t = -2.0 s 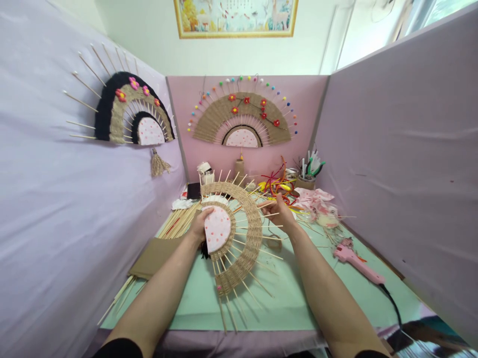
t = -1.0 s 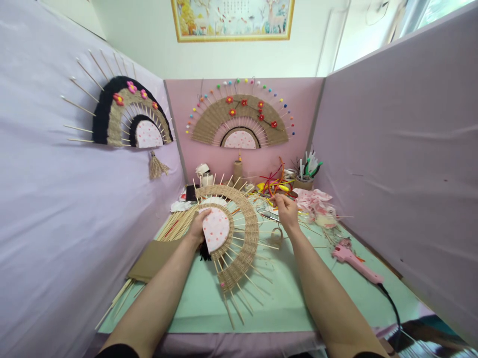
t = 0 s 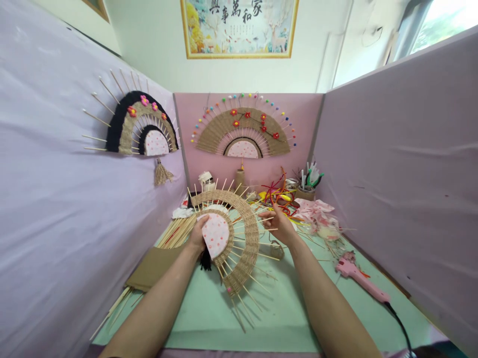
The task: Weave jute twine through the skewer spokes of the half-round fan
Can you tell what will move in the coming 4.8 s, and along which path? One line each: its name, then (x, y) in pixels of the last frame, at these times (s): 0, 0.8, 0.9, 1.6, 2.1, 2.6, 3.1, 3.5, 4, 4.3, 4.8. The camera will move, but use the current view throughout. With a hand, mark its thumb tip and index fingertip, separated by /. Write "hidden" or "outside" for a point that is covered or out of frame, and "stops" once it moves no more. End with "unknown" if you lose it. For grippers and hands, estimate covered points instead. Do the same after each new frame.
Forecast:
half-round woven fan with bare skewer spokes: (229, 237) (229, 234) (228, 232) (229, 228) (227, 227) (226, 226) (225, 220) (227, 222) (228, 215) (219, 207) (219, 211)
jute twine strand: (273, 231) (278, 228) (278, 227) (270, 236) (273, 236) (277, 233) (268, 238) (271, 242) (280, 238) (281, 232) (295, 231)
right hand: (275, 201)/(262, 216) (276, 204)/(269, 212) (279, 204)/(271, 212) (264, 224)/(260, 220) (268, 222)/(262, 219) (274, 217)/(273, 220) (275, 214)/(259, 221) (263, 226)/(256, 226) (274, 221)/(266, 223) (284, 213)/(274, 217) (297, 210)/(298, 213)

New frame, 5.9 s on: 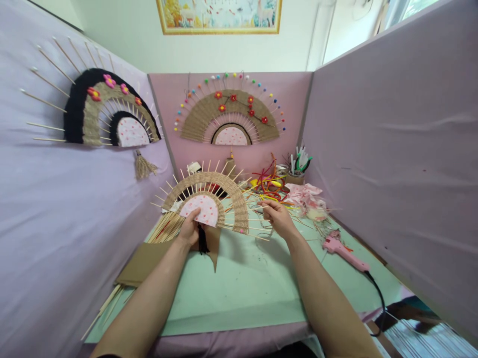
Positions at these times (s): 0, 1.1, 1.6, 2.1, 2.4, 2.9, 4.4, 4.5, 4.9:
jute twine strand: (265, 222) (274, 218) (265, 223) (268, 224) (271, 222) (275, 223) (279, 223) (280, 223) (269, 221)
right hand: (263, 205)/(259, 204) (276, 200)/(269, 205) (261, 205)/(257, 205) (262, 209)/(258, 206) (268, 205)/(264, 205) (276, 210)/(273, 211) (280, 208)/(276, 209) (282, 206)/(278, 208) (266, 216)/(266, 219)

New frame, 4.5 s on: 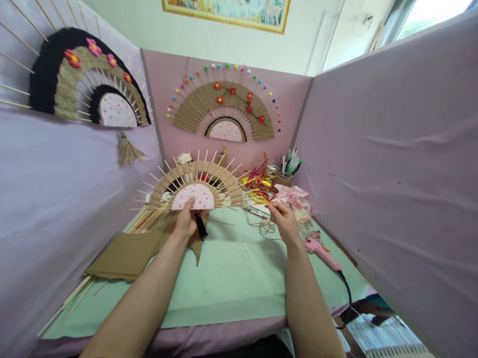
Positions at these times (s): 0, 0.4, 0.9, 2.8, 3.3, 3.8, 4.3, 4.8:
half-round woven fan with bare skewer spokes: (195, 184) (196, 185) (198, 186) (222, 203) (224, 208) (238, 205) (230, 209) (228, 214)
jute twine strand: (267, 222) (256, 219) (256, 220) (258, 234) (260, 233) (261, 232) (263, 232) (260, 235)
left hand: (194, 198)/(194, 196) (196, 198)/(194, 196) (195, 198)/(196, 196) (209, 207)/(210, 205) (210, 208)/(213, 208) (218, 207)/(222, 220) (234, 225)/(242, 222) (236, 229)/(240, 230)
right hand: (270, 205)/(266, 207) (254, 214)/(253, 217) (255, 210)/(254, 213) (251, 213)/(246, 218) (246, 218)/(237, 216) unknown

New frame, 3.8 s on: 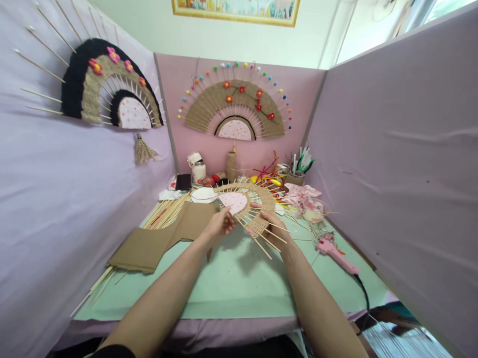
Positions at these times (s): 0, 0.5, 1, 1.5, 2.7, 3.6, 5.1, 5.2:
half-round woven fan with bare skewer spokes: (247, 203) (240, 206) (237, 211) (239, 213) (234, 210) (230, 214) stops
jute twine strand: (271, 231) (273, 230) (270, 233) (273, 236) (266, 230) (265, 233) (265, 226) (263, 225)
left hand: (228, 205)/(232, 217) (244, 223)/(252, 220) (246, 227)/(250, 228) (248, 231)/(256, 235) (241, 228)/(247, 228) (244, 235)/(251, 232) stops

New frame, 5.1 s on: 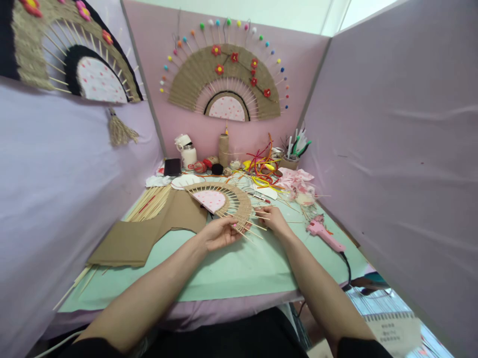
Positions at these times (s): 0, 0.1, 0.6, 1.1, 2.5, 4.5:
half-round woven fan with bare skewer spokes: (224, 200) (223, 200) (221, 201) (222, 202) (213, 209) (236, 231)
left hand: (239, 221)/(246, 217) (238, 219)/(246, 216) (234, 215)/(244, 212) (235, 217)/(244, 212) (207, 238)/(221, 218) (199, 270)/(230, 259)
right hand: (254, 210)/(258, 217) (252, 207)/(255, 215) (255, 209)/(259, 217) (268, 207)/(271, 213) (262, 209)/(265, 216) unknown

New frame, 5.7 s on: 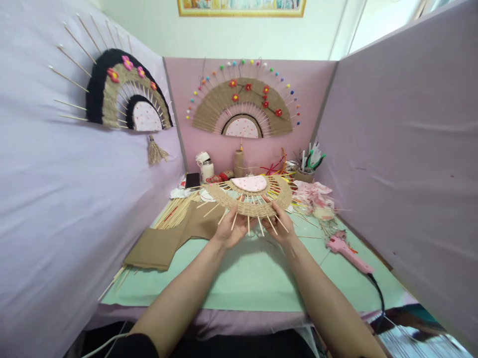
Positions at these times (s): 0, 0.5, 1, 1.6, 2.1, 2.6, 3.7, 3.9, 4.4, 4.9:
half-round woven fan with bare skewer spokes: (250, 193) (248, 194) (229, 188) (221, 188) (220, 188) (233, 189) (223, 190) (224, 190) (241, 194) (244, 195)
jute twine strand: hidden hidden (259, 221) (258, 224) (262, 224) (269, 221) (272, 228) (273, 226) (279, 225) (276, 232)
left hand: (238, 204)/(246, 197) (238, 208)/(244, 195) (231, 208)/(235, 191) (230, 207)/(227, 189) (230, 207)/(225, 188) (228, 206)/(231, 191) (209, 199)/(220, 191) (210, 200)/(221, 191) (216, 201)/(232, 194) (215, 198)/(235, 195)
right hand: (271, 201)/(264, 198) (268, 206)/(262, 203) (266, 210)/(265, 201) (259, 220)/(258, 217) (264, 213)/(261, 219) (267, 208)/(263, 211) (270, 218)/(267, 221) (270, 213)/(268, 217) (273, 210)/(274, 214) (282, 207)/(279, 215)

